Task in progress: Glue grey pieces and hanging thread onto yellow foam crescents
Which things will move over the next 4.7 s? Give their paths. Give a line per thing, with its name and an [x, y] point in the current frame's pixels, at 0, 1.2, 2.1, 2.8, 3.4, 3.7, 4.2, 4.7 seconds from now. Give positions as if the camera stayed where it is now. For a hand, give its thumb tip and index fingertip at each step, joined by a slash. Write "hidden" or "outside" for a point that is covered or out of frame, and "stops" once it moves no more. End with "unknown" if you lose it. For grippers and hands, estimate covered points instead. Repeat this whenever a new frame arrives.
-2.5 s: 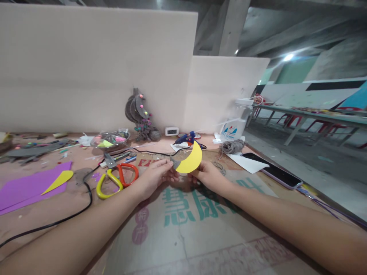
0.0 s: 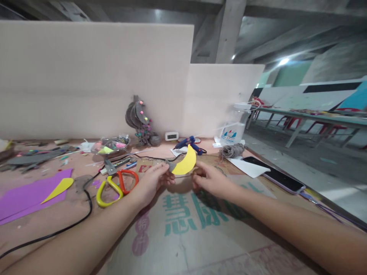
yellow foam crescent with grey piece: [186, 163] [179, 158] [183, 160] [184, 163] stops
blue hot glue gun: [188, 143] [188, 143] [188, 143] [187, 141] [208, 158] [199, 178] stops
right hand: [194, 178]/[183, 167] [281, 118]/[284, 133] [206, 152]/[203, 146] [187, 147]/[192, 150] [205, 162]/[203, 169] [195, 183]/[195, 182] [195, 182]/[193, 176] [195, 182]/[191, 173]

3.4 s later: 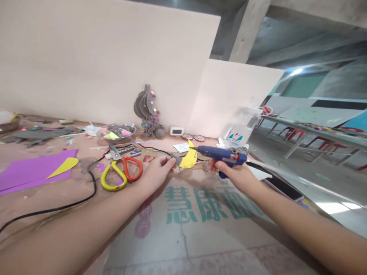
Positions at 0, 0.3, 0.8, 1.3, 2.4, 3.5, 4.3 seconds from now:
blue hot glue gun: [224, 156] [211, 175] stops
right hand: [214, 160]/[210, 167] [202, 179]/[200, 178] [201, 179]/[199, 173] [201, 179]/[197, 170] [201, 179]/[199, 175] [202, 178]/[201, 177] [203, 176]/[200, 172]

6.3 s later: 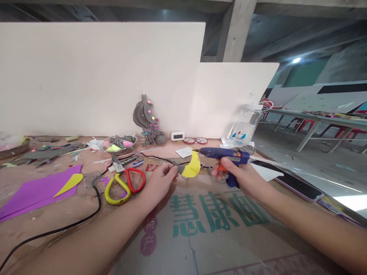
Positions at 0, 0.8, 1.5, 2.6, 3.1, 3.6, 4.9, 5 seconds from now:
yellow foam crescent with grey piece: [193, 167] [194, 167] [189, 161] [192, 170] [195, 170] [198, 174] [202, 177] [202, 178]
blue hot glue gun: [227, 157] [193, 143] stops
left hand: [178, 167]/[176, 176] [179, 167]/[178, 177] [176, 163]/[175, 172] [179, 167]/[177, 177] [180, 168]/[179, 179] [183, 172]/[179, 182] stops
right hand: [222, 158]/[217, 170] [192, 147]/[196, 148] [202, 155]/[198, 157] [188, 155]/[188, 158] [197, 157]/[196, 159] [200, 156]/[200, 157] [196, 180]/[193, 175] [195, 177]/[194, 176]

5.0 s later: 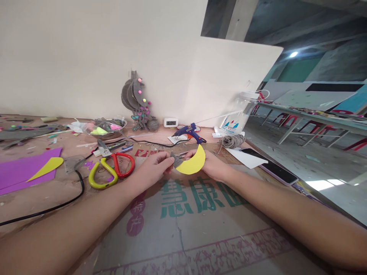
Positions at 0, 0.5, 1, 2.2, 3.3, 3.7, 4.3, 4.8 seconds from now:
yellow foam crescent with grey piece: [194, 163] [194, 160] [188, 156] [148, 90] [151, 113] [182, 163] [185, 164] [185, 165]
loose length of grey twine: hidden hidden hidden [220, 175] [242, 169] [233, 179] [261, 173] [256, 234]
left hand: [174, 158]/[171, 168] [175, 157]/[172, 167] [172, 154]/[169, 164] [140, 112]/[147, 114] [133, 116]/[134, 121] [168, 156]/[165, 164] stops
right hand: [187, 162]/[186, 161] [188, 154]/[184, 151] [189, 151]/[190, 154] [206, 165]/[195, 162] [250, 134]/[246, 138] [231, 142]/[235, 149] [307, 86]/[283, 103] [363, 128]/[298, 157]

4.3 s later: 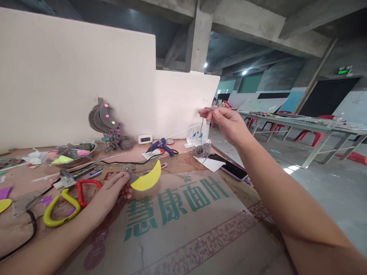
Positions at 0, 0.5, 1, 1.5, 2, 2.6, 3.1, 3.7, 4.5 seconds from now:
yellow foam crescent with grey piece: [148, 179] [149, 180] [148, 176] [152, 176] [157, 185] [157, 188] [158, 189] [152, 176] [152, 174]
loose length of grey twine: [202, 176] [194, 228] [194, 225] stops
left hand: [134, 175]/[131, 183] [133, 175]/[132, 184] [133, 177]/[131, 185] [135, 177]/[131, 188] [139, 183]/[133, 193] [139, 184]/[134, 194] [140, 185]/[134, 195] [135, 177]/[131, 189] [135, 177]/[133, 189]
right hand: [214, 111]/[208, 121] [216, 142]/[207, 162] [156, 171]/[156, 162] [157, 177]/[154, 171] [152, 188]/[144, 177] [151, 191]/[142, 174] [150, 189]/[150, 188] [161, 165]/[155, 169] [152, 177]/[153, 180]

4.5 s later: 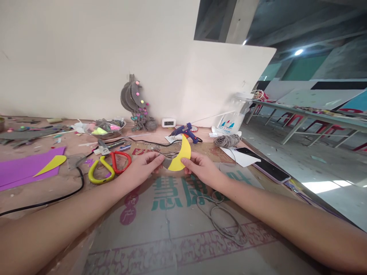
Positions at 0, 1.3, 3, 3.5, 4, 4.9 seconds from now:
yellow foam crescent with grey piece: [181, 157] [181, 158] [169, 183] [170, 183] stops
smartphone in lilac case: [267, 167] [267, 167] hidden [277, 142] [233, 173] [232, 175]
left hand: [165, 157]/[161, 168] [163, 154]/[162, 162] [170, 162]/[166, 164] [169, 162]/[166, 165] [170, 164]/[167, 167] [169, 165]/[166, 166]

